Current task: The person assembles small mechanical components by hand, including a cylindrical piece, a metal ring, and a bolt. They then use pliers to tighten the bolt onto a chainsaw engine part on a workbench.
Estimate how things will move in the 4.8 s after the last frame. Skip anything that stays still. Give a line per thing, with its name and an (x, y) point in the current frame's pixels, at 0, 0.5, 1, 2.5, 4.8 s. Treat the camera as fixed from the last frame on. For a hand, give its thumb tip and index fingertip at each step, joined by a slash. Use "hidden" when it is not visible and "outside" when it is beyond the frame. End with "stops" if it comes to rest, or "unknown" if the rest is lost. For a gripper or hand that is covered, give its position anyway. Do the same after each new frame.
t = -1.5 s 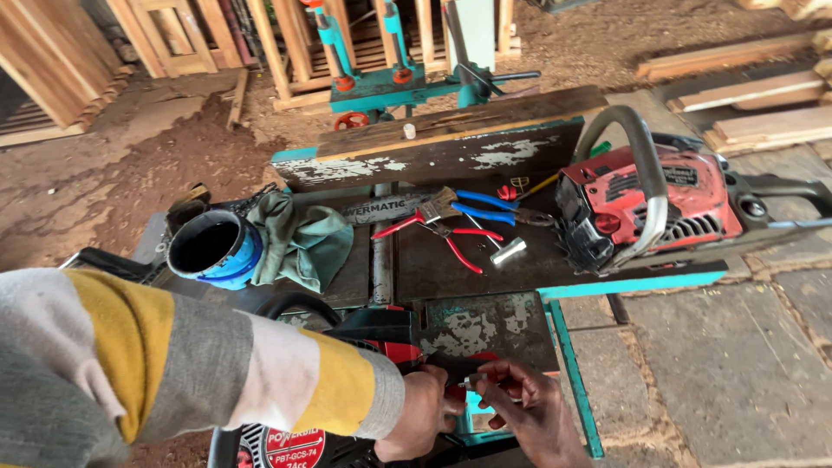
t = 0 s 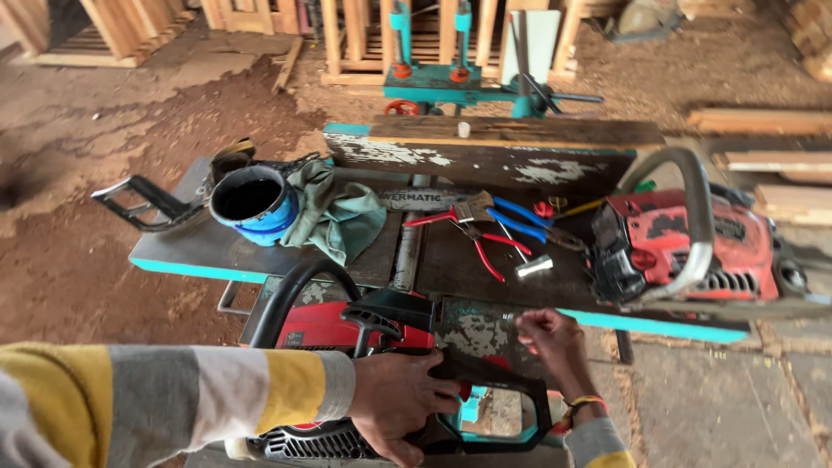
red-handled pliers: (486, 246) (486, 246) (487, 239) outside outside
left hand: (415, 463)/(386, 416) (405, 449)/(410, 421) (402, 440)/(385, 419) (368, 413)/(370, 373) (384, 432)/(384, 412)
right hand: (517, 319)/(520, 319) (480, 275)/(501, 251) (485, 244)/(489, 247) outside outside

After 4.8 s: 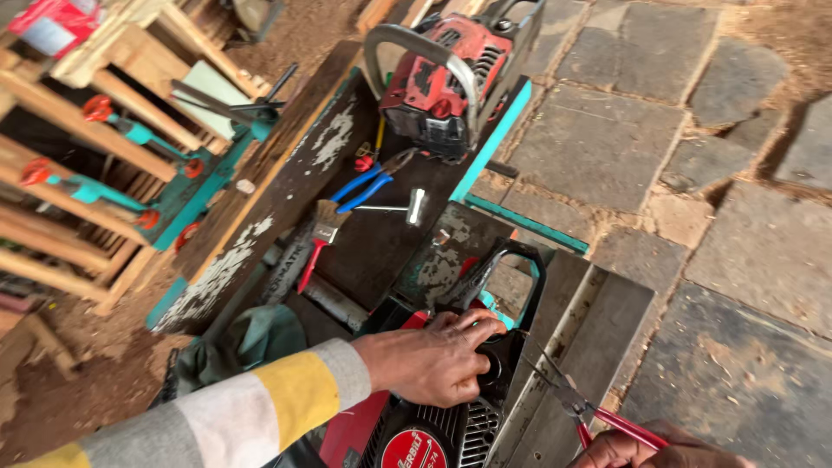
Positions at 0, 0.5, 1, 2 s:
red-handled pliers: (588, 413) (546, 417) (521, 392) (492, 370)
left hand: (473, 387)/(457, 382) (443, 373)/(449, 370) (448, 369)/(482, 362) (432, 370)/(483, 366)
right hand: (637, 459)/outside (573, 461)/outside (558, 366)/(525, 434) (492, 334)/(468, 381)

